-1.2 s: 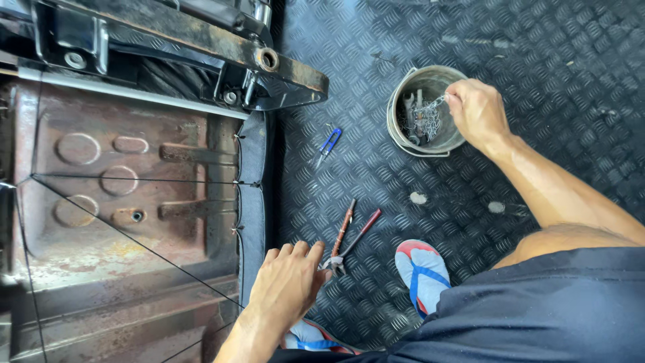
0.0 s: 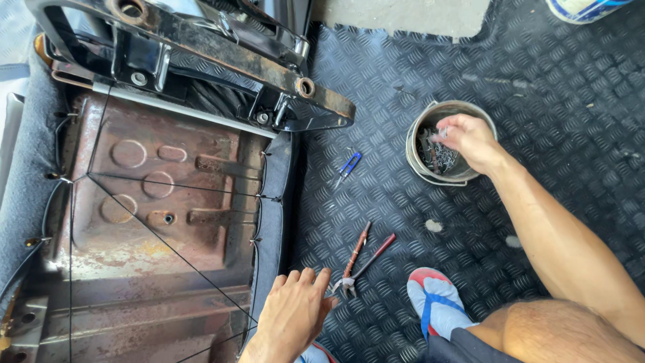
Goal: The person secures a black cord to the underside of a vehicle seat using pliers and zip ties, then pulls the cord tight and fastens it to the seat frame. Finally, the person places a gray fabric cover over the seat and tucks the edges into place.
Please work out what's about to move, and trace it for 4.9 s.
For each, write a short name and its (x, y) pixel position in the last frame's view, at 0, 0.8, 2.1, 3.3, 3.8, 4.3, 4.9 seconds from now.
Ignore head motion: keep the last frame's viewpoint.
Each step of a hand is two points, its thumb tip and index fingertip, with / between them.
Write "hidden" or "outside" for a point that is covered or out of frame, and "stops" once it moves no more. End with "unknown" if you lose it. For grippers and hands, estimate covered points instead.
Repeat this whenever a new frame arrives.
red-handled hog ring pliers: (356, 268) (356, 268) (360, 262) (307, 230) (324, 216) (330, 212) (362, 169)
bunch of metal hog rings: (439, 134) (324, 226) (265, 217) (219, 237) (239, 224) (250, 223) hidden
left hand: (333, 304)/(325, 274) (277, 212)/(320, 199) (253, 212)/(265, 187) (248, 224)/(245, 201) (274, 216)/(265, 187) (283, 213)/(276, 185) (334, 216)/(338, 216)
right hand: (443, 128)/(433, 126) (325, 208)/(316, 221) (373, 261)/(365, 258) (292, 253)/(296, 241) (313, 237)/(321, 231) (314, 229)/(325, 231) (341, 187)/(350, 191)

